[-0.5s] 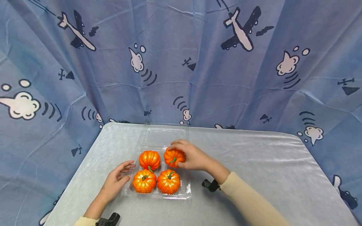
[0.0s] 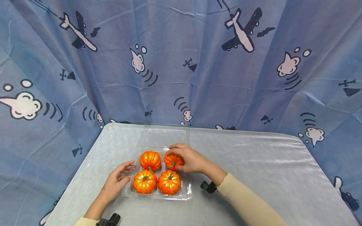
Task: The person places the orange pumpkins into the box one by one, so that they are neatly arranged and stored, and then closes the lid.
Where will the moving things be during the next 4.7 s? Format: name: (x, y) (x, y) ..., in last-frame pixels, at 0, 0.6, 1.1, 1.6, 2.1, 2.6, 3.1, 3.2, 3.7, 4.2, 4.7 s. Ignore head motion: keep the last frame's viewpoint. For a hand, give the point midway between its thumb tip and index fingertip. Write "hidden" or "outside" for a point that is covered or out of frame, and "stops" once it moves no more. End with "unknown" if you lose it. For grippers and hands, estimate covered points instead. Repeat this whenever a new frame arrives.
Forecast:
right hand: (178, 161) (178, 160) (178, 159) (179, 160) (188, 152) (197, 144) (195, 142) (195, 142) (196, 142) (197, 141) (198, 138)

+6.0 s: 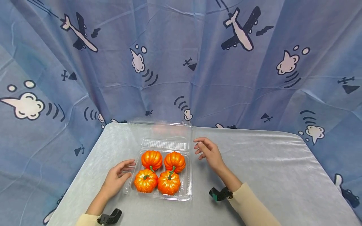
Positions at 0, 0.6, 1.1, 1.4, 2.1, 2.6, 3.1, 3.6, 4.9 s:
clear plastic box with hinged lid: (162, 160) (160, 169) (160, 172) stops
left hand: (139, 166) (138, 168) (134, 168) (133, 168) (135, 176) stops
right hand: (202, 142) (202, 151) (198, 166) (196, 171) (196, 180) (197, 188) stops

